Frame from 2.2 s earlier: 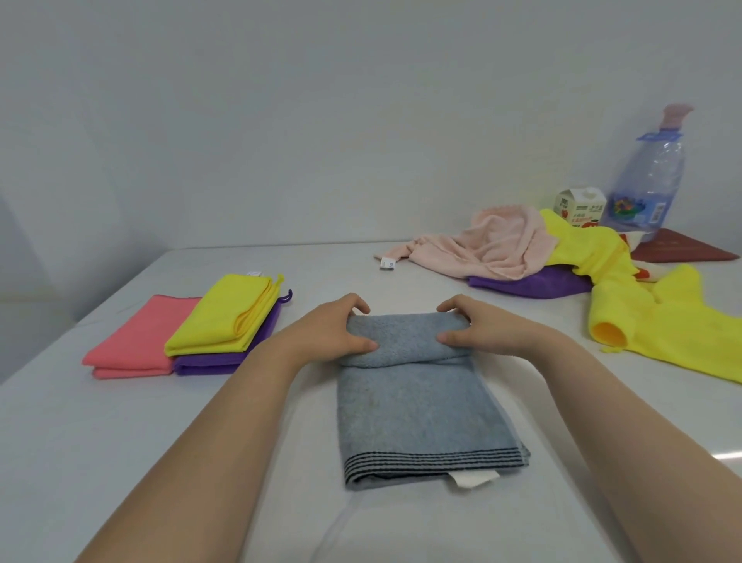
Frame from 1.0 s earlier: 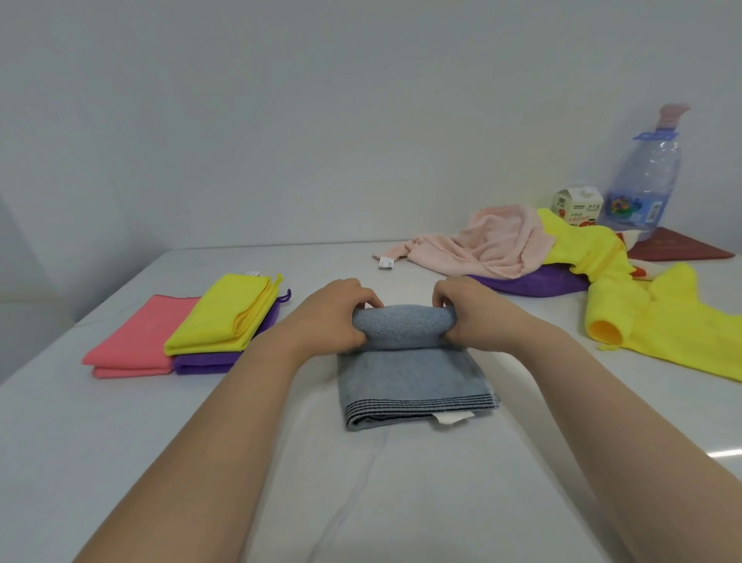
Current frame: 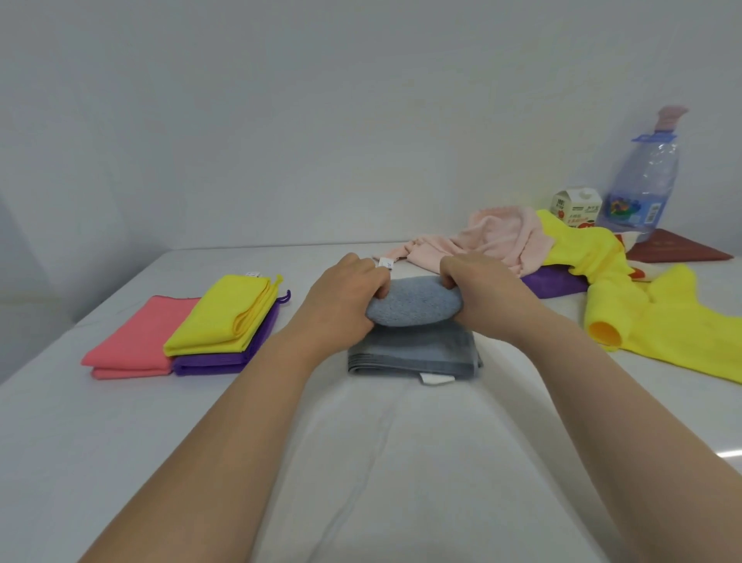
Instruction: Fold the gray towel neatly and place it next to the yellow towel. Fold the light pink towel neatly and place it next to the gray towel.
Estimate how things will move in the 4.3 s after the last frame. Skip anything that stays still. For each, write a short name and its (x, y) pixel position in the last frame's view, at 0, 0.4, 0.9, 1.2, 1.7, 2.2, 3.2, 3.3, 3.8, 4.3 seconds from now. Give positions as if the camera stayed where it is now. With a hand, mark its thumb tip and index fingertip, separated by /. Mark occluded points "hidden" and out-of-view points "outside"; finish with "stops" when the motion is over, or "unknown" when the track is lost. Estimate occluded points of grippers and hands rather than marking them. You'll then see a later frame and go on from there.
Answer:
gray towel with striped edge: (414, 327) (412, 322) (413, 326) (408, 326) (409, 322) (353, 304) (280, 301) (281, 310) stops
left hand: (358, 309)/(376, 298) (365, 322)/(375, 304) (386, 298)/(386, 299) (385, 318)/(390, 298) (407, 335)/(375, 336) (359, 346)/(352, 299) (317, 336)/(310, 298) (332, 337)/(329, 300) (415, 329)/(403, 307) (408, 320)/(396, 300)
right hand: (459, 299)/(452, 287) (468, 308)/(448, 293) (432, 326)/(453, 327) (431, 313)/(425, 307) (456, 312)/(470, 303) (425, 328)/(426, 311) (410, 339)/(414, 319) (417, 336)/(420, 317) (460, 310)/(465, 304) (480, 287)/(480, 275)

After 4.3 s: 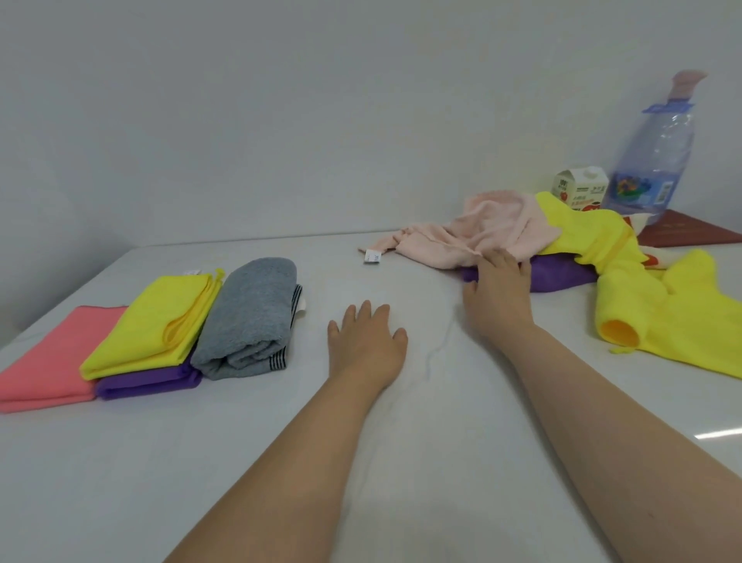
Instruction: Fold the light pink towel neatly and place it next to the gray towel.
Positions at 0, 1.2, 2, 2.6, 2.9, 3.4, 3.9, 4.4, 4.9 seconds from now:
light pink towel: (478, 232) (435, 400) (448, 457) (451, 470) (455, 469) (424, 338) (423, 360) (437, 388) (441, 384)
left hand: (395, 322)/(382, 298) (385, 339)/(364, 388) (386, 347)/(373, 383) (355, 355)/(332, 339) (338, 350)/(345, 346) (378, 305)/(354, 244) (378, 382)/(356, 328) (365, 369)/(348, 347) (381, 405)/(374, 355)
right hand: (477, 282)/(476, 268) (486, 336)/(495, 349) (496, 343)/(497, 336) (497, 349)/(516, 332) (526, 318)/(519, 320) (466, 286)/(503, 230) (475, 373)/(488, 368) (508, 360)/(507, 339) (480, 381)/(493, 345)

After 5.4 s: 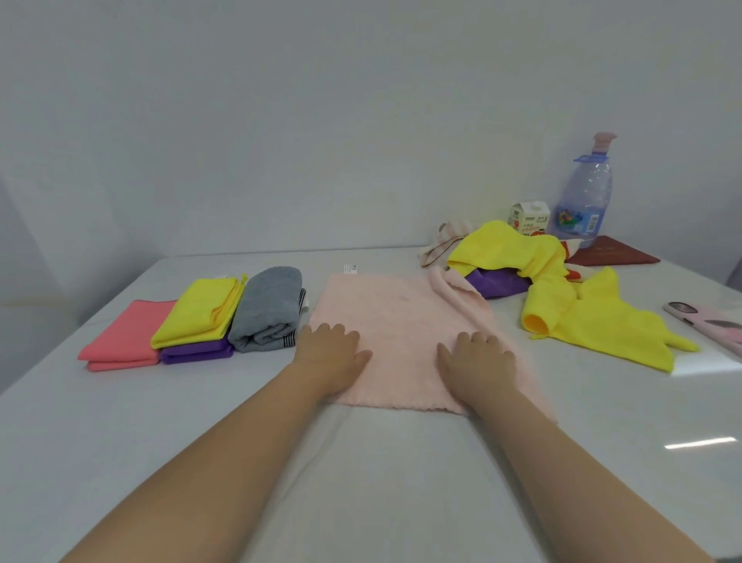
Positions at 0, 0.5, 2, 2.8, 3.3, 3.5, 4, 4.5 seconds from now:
light pink towel: (408, 339) (406, 351) (414, 317) (412, 330) (419, 325) (413, 339) (419, 336) (421, 338)
left hand: (366, 344)/(350, 340) (357, 289)/(356, 288) (346, 232)/(355, 232) (341, 293)/(351, 293) (312, 290)/(329, 281) (320, 330)/(337, 318) (337, 323)/(345, 316) (313, 333)/(328, 330)
right hand: (444, 343)/(462, 343) (453, 282)/(457, 271) (497, 241)/(489, 239) (471, 251)/(467, 269) (510, 279)/(507, 281) (488, 326)/(487, 328) (517, 322)/(509, 318) (524, 336)/(522, 338)

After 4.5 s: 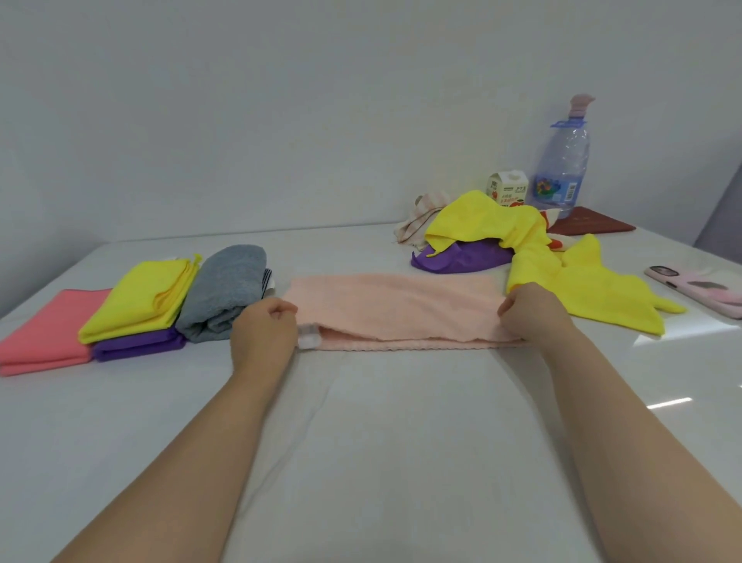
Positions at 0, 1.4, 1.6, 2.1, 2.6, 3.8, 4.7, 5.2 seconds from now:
left hand: (279, 314)/(297, 309) (359, 346)/(358, 314) (361, 339)/(352, 320) (370, 295)/(361, 276) (338, 297)/(313, 280) (363, 304)/(359, 283) (359, 304)/(347, 281) (359, 303)/(345, 279)
right hand: (511, 306)/(508, 308) (416, 331)/(429, 306) (433, 329)/(443, 307) (402, 294)/(410, 282) (469, 286)/(482, 274) (388, 302)/(392, 281) (463, 279)/(466, 269) (453, 239)/(454, 246)

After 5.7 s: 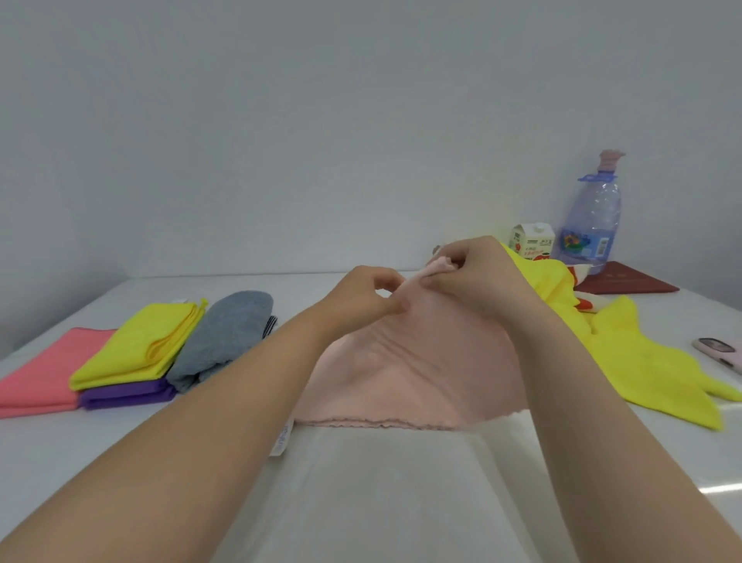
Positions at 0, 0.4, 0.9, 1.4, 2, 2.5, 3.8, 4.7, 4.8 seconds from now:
light pink towel: (417, 358) (389, 353) (333, 349) (253, 472) (290, 426) (336, 454) (361, 395) stops
left hand: (406, 305)/(415, 297) (385, 251)/(382, 262) (377, 166)/(376, 183) (330, 43)/(325, 112) (240, 7)/outside (275, 262)/(276, 271) (291, 401)/(303, 389) (333, 404)/(340, 375) (337, 408)/(345, 379)
right hand: (427, 279)/(429, 284) (412, 236)/(431, 250) (425, 155)/(424, 189) (405, 300)/(432, 299) outside/(464, 39) (419, 264)/(445, 273) (437, 406)/(422, 401) (424, 395)/(418, 377) (424, 399)/(419, 390)

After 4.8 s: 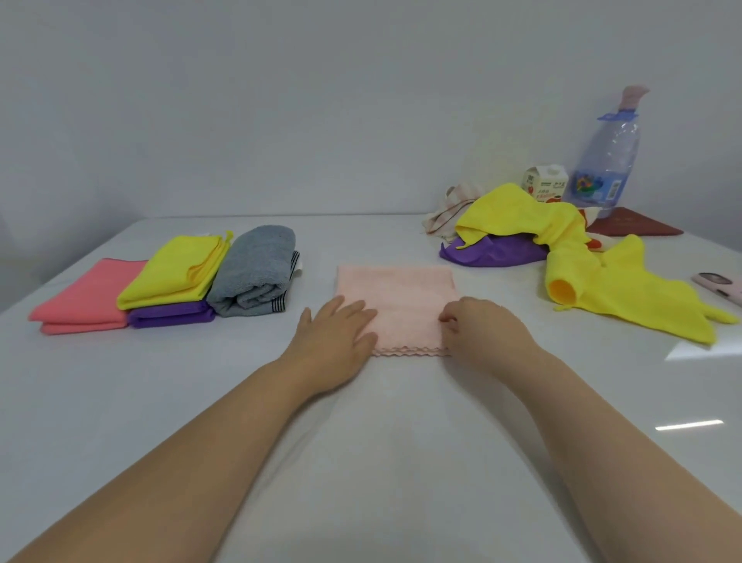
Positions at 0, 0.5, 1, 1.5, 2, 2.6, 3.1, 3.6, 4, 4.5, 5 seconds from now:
light pink towel: (399, 309) (399, 309) (399, 309) (401, 309) (401, 288) (405, 307) (406, 309) (418, 311) (405, 316) (408, 315) (402, 342)
left hand: (369, 327)/(372, 304) (380, 293)/(375, 273) (360, 287)/(350, 265) (373, 298)/(347, 250) (346, 255)/(348, 251) (337, 309)/(354, 301) (362, 306)/(353, 318) (396, 312)/(395, 280) (380, 305)/(382, 279) (375, 305)/(362, 262) (374, 342)/(384, 320)
right hand: (449, 318)/(442, 313) (402, 291)/(405, 272) (441, 280)/(454, 280) (432, 287)/(437, 275) (446, 262)/(441, 252) (473, 298)/(457, 289) (442, 322)/(441, 309) (445, 280)/(456, 298) (434, 303)/(433, 286) (450, 296)/(452, 286) (438, 306)/(450, 296)

